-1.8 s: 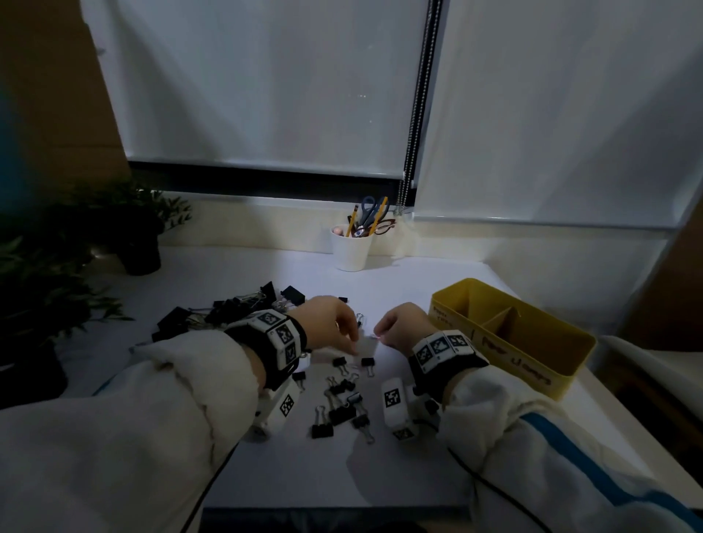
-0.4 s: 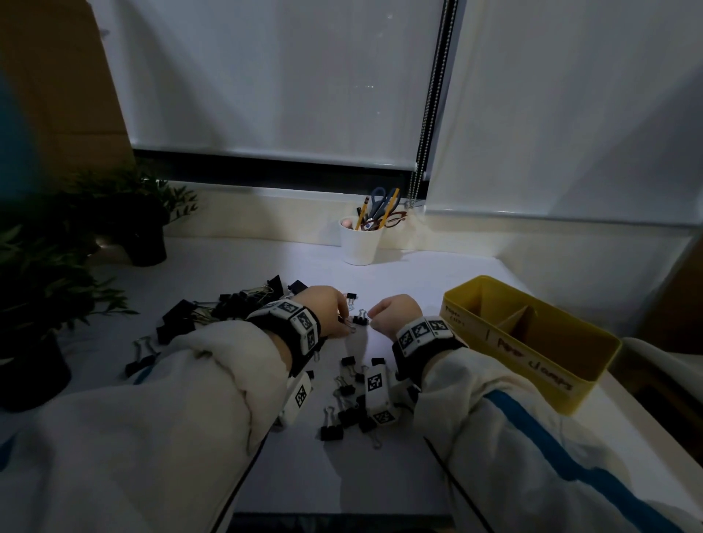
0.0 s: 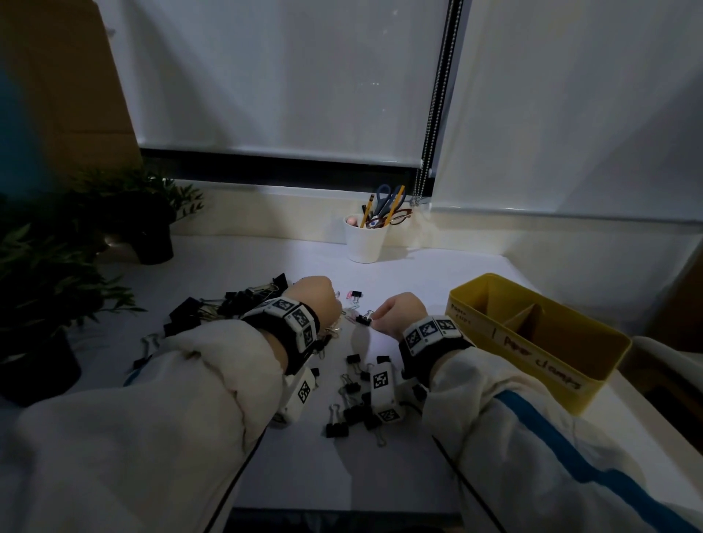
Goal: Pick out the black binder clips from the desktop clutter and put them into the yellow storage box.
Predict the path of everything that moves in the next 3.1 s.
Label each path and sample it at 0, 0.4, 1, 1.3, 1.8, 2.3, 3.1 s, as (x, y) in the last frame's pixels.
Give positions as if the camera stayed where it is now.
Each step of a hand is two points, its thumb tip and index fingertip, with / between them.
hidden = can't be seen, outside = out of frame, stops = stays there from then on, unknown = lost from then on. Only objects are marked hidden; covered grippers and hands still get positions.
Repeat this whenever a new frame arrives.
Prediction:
left hand: (331, 301)/(322, 310) (313, 297)/(313, 290) (317, 327)/(293, 328) (296, 300)/(297, 294) (333, 308)/(314, 304) (336, 313)/(307, 309) (304, 284)/(283, 274)
right hand: (377, 325)/(375, 323) (375, 332)/(380, 323) (381, 315)/(386, 315) (388, 297)/(397, 292) (363, 311)/(366, 306) (359, 311)/(365, 314) (346, 286)/(357, 291)

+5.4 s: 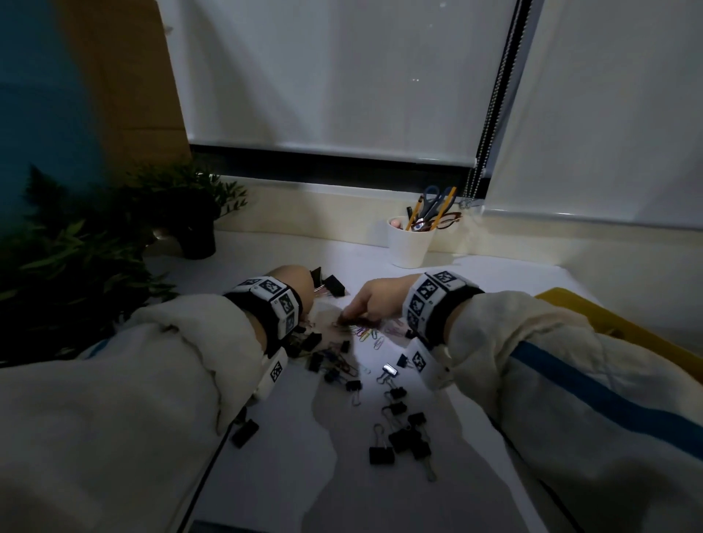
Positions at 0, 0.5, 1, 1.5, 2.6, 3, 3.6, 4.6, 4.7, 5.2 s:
small black binder clip: hidden (410, 334) hidden hidden hidden (461, 331) hidden hidden hidden hidden
bunch of colored paper clips: (368, 333) (368, 333) (377, 328) (386, 333) (405, 316) (522, 277) (559, 296) hidden hidden hidden
right hand: (364, 316)/(340, 322) (416, 337)/(416, 328) (392, 313)/(366, 302) (402, 347)/(404, 316) (420, 331)/(408, 320) (532, 298)/(532, 282) (579, 307)/(557, 296) (410, 351)/(403, 329) (402, 349)/(397, 328) (397, 357)/(393, 322)

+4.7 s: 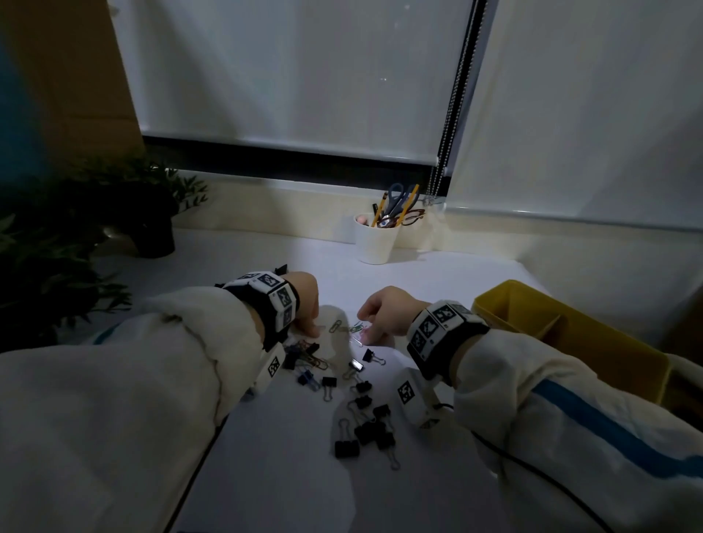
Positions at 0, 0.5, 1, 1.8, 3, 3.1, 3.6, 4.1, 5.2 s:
small bunch of colored paper clips: (356, 330) (356, 330) (349, 328) (352, 326) (538, 308) hidden hidden hidden hidden
left hand: (317, 334)/(310, 316) (326, 342)/(333, 309) (341, 334)/(346, 325) (345, 334)/(345, 325) (518, 297)/(530, 301) (511, 295)/(531, 298) (342, 327)/(345, 306) (346, 339)/(332, 335) (293, 367)/(269, 363)
right hand: (369, 343)/(364, 323) (364, 351)/(361, 317) (363, 343)/(353, 331) (367, 330)/(360, 330) (531, 311)/(523, 311) (532, 317)/(515, 303) (388, 320)/(387, 300) (351, 334)/(365, 333) (307, 365)/(319, 353)

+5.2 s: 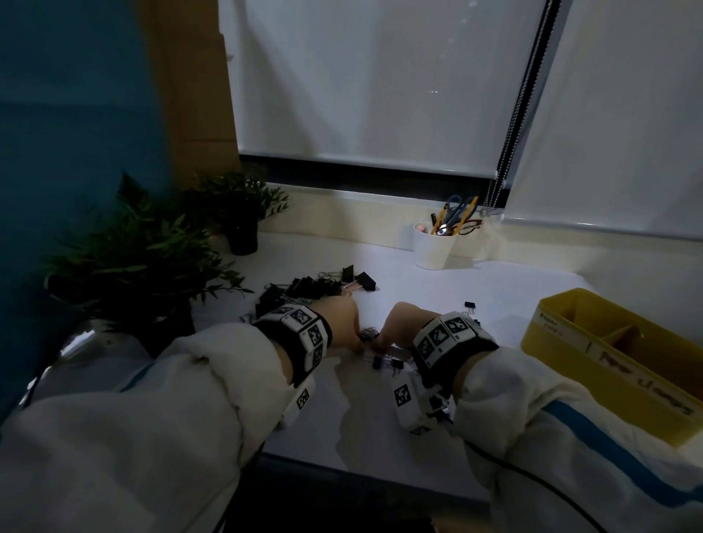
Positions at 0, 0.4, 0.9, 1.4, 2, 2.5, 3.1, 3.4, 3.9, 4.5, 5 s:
handful of paper clips: (369, 335) (372, 334) (391, 324) hidden hidden hidden hidden (395, 333) (384, 334) (372, 335) (379, 323)
small blue binder clip: (378, 362) (378, 362) (378, 362) (378, 362) (378, 362) (378, 362) (378, 362) (378, 362) (378, 362) (373, 348) (370, 336)
left hand: (365, 349)/(345, 344) (349, 341)/(338, 341) (348, 352)/(341, 348) (353, 335)/(342, 336) (358, 347)/(345, 351) (352, 329)/(365, 326) (369, 337)/(365, 333) (373, 351)/(365, 343) (349, 307)/(349, 301) (351, 357)/(339, 355) (352, 318)/(351, 317)
right hand: (376, 349)/(387, 339) (389, 326)/(388, 336) (400, 305)/(396, 310) (389, 327)/(404, 324) (390, 328)/(393, 332) (381, 337)/(403, 338) (376, 338)/(393, 338) (390, 328)/(391, 332) (396, 316)/(403, 309) (368, 351)/(374, 346) (372, 307)/(394, 320)

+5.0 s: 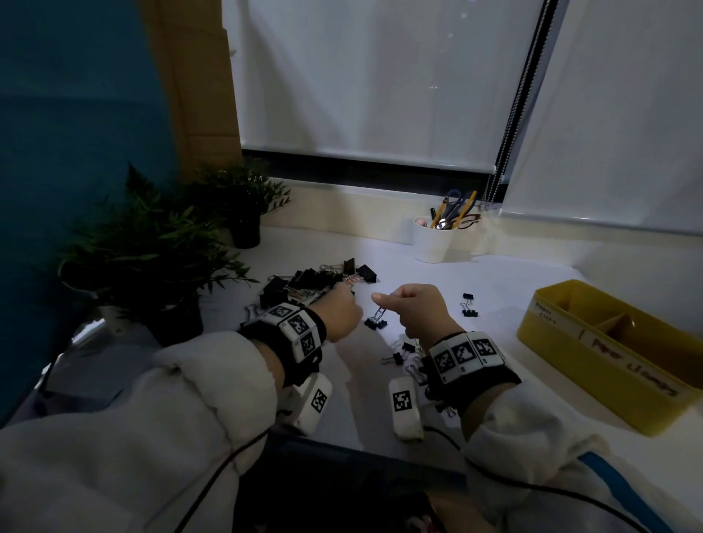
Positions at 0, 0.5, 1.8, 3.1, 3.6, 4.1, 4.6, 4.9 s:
handful of paper clips: (380, 312) (384, 310) hidden hidden (314, 345) (320, 320) (327, 294) (270, 337)
left hand: (354, 308)/(353, 307) (382, 310)/(373, 328) (280, 345)/(273, 338) (251, 317)/(232, 333) (256, 327)/(236, 335) (237, 348)/(236, 358) (259, 324)/(272, 326) (281, 298)/(304, 307)
right hand: (374, 296)/(395, 309) (378, 293)/(395, 306) (287, 336)/(307, 328) (300, 342)/(311, 342) (296, 308)/(308, 302) (262, 369)/(281, 359) (315, 284)/(328, 284) (264, 304)/(268, 292)

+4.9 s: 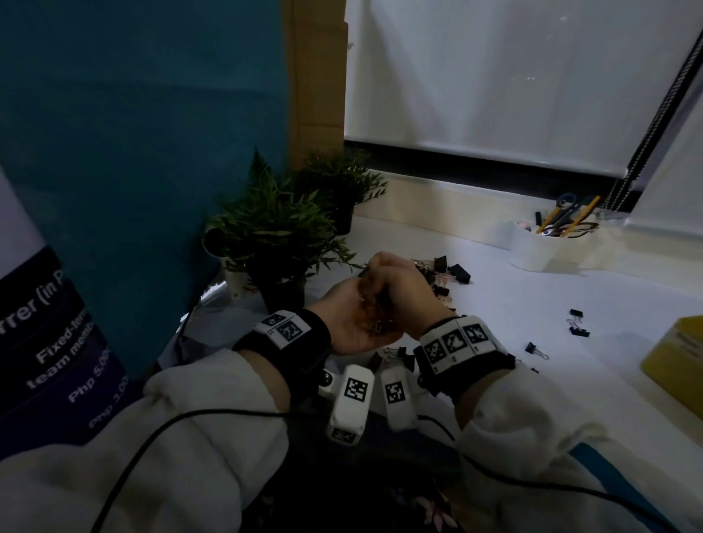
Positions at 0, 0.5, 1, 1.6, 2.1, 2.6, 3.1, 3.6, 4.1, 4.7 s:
yellow-green binder clip: hidden hidden hidden (376, 321) (387, 323) (398, 324) (409, 326) stops
left hand: (387, 286)/(409, 298) (352, 297)/(366, 298) (356, 283)/(362, 300) (351, 279)/(363, 295) (359, 319)/(358, 302) (349, 316)/(346, 318) (385, 365)/(374, 347) (360, 320)/(357, 324) (328, 297)/(333, 294) (326, 283)/(342, 303)
right hand: (375, 289)/(380, 279) (375, 342)/(372, 332) (377, 346)/(375, 339) (376, 325)/(368, 320) (378, 321)/(376, 315) (363, 326)/(365, 326) (395, 283)/(393, 280) (367, 315)/(374, 307) (355, 314)/(369, 300) (379, 286)/(387, 284)

